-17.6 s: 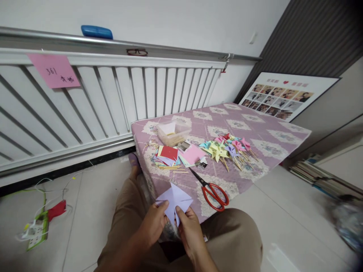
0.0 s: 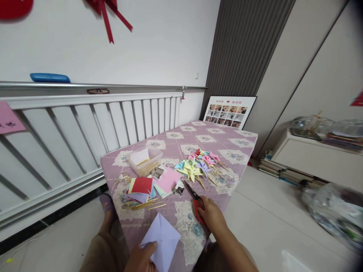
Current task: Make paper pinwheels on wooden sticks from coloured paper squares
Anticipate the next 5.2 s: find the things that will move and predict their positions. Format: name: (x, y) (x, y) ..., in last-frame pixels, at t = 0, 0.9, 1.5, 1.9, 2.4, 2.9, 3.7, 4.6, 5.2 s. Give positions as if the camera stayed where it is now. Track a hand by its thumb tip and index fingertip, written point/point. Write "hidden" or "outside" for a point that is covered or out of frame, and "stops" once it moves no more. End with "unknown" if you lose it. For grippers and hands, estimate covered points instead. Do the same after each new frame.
lavender paper square: hidden (169, 206) (173, 205) (174, 204) (170, 205) (179, 215) (175, 205) stops
right hand: (200, 207)/(198, 199) (180, 214)/(179, 209) (179, 213)/(177, 208) (181, 212)/(178, 208) (182, 207)/(180, 203) (181, 210)/(180, 200) (181, 205)/(185, 194) (181, 220)/(176, 215) (179, 216)/(177, 218)

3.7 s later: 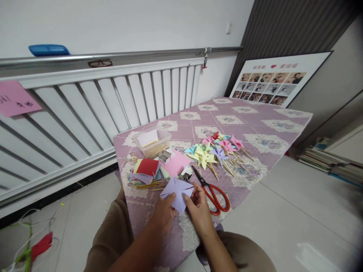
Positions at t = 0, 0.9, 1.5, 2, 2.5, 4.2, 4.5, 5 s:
lavender paper square: (178, 193) (180, 195) (180, 192) (180, 192) (179, 192) (179, 192) (181, 195) (182, 205)
left hand: (178, 193)/(176, 186) (178, 192)/(179, 187) (179, 193)/(179, 194) stops
right hand: (185, 194)/(191, 183) (183, 209)/(178, 202) (181, 204)/(179, 206) (182, 201)/(181, 207) (182, 201)/(184, 207) (182, 200)/(184, 206) (196, 191)/(195, 188) (186, 203)/(184, 202)

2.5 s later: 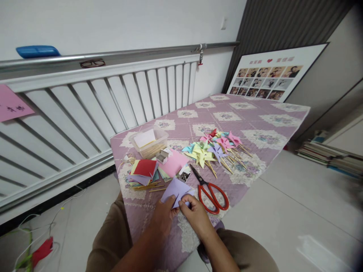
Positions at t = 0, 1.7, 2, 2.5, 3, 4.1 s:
lavender paper square: (177, 193) (176, 192) (178, 196) (180, 205) (184, 205) (187, 201)
right hand: (179, 201)/(182, 207) (179, 200)/(182, 206) (194, 190)/(193, 188) (183, 204)/(182, 202) (183, 205)/(180, 201) (186, 198)/(184, 195)

